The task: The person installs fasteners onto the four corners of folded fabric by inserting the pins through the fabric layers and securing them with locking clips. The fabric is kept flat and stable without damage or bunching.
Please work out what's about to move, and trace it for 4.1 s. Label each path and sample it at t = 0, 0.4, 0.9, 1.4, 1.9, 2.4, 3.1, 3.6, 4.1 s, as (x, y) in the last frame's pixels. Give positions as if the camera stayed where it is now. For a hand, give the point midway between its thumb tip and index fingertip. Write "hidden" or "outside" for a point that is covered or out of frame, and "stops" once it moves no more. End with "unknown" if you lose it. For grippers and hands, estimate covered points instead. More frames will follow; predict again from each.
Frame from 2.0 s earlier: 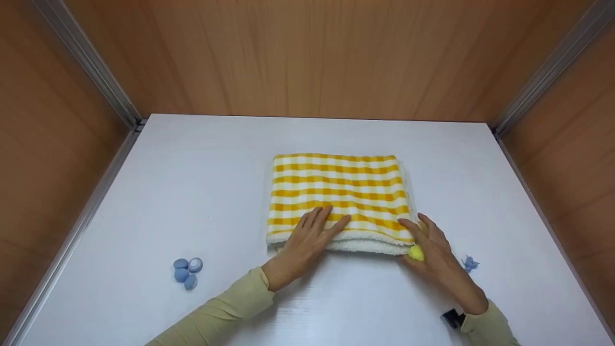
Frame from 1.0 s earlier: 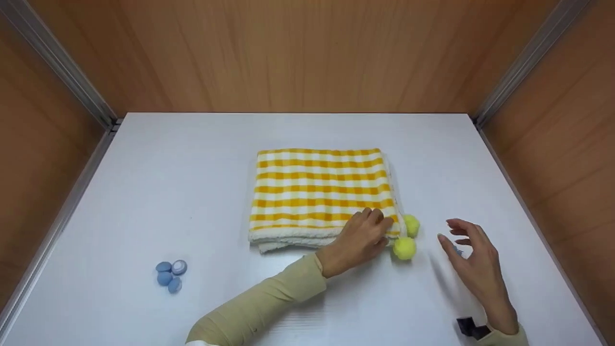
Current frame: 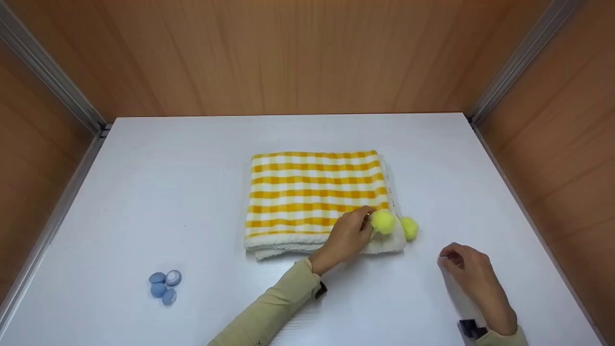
left hand: (371, 217) (359, 216) (352, 203) (353, 194) (359, 192) (363, 195) (366, 199) stops
right hand: (437, 258) (424, 228) (396, 205) (387, 203) (374, 211) (372, 201) (370, 210) stops

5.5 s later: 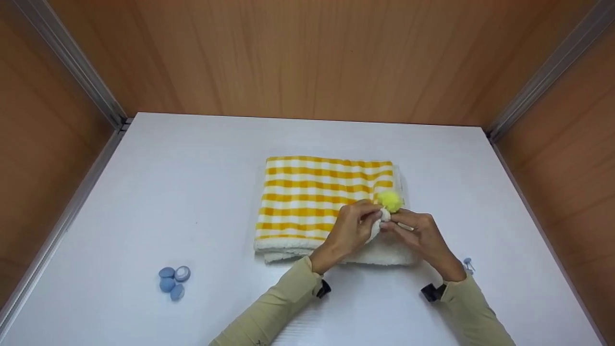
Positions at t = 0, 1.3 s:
left hand: (380, 212) (386, 228)

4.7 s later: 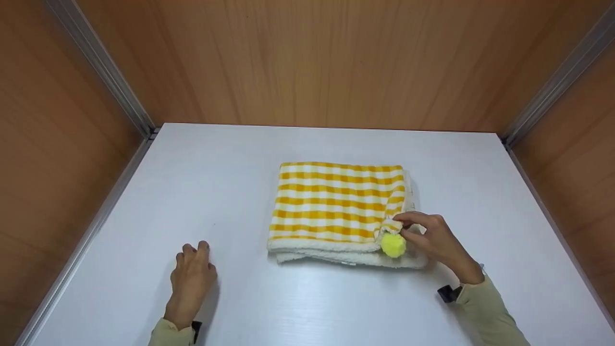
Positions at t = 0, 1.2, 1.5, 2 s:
round blue locking cap: hidden (233, 228) (254, 219) (310, 203)
left hand: (202, 260) (238, 225) (259, 215) (317, 202)

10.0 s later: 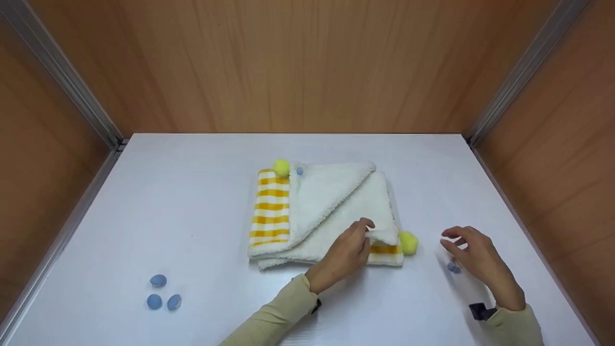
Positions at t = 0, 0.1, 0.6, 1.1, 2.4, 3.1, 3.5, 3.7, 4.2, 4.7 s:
small blue fastener pin: hidden hidden hidden hidden hidden (397, 217) (384, 218) (378, 219) (371, 218) hidden
left hand: (367, 234) (363, 232) (365, 227) (365, 226) (360, 218) (355, 209) (355, 211) (356, 211) (358, 213) (364, 218)
right hand: (438, 240) (441, 246) (446, 255) (450, 258) (420, 234) (392, 220) (378, 220) (373, 221) (367, 215) (367, 222)

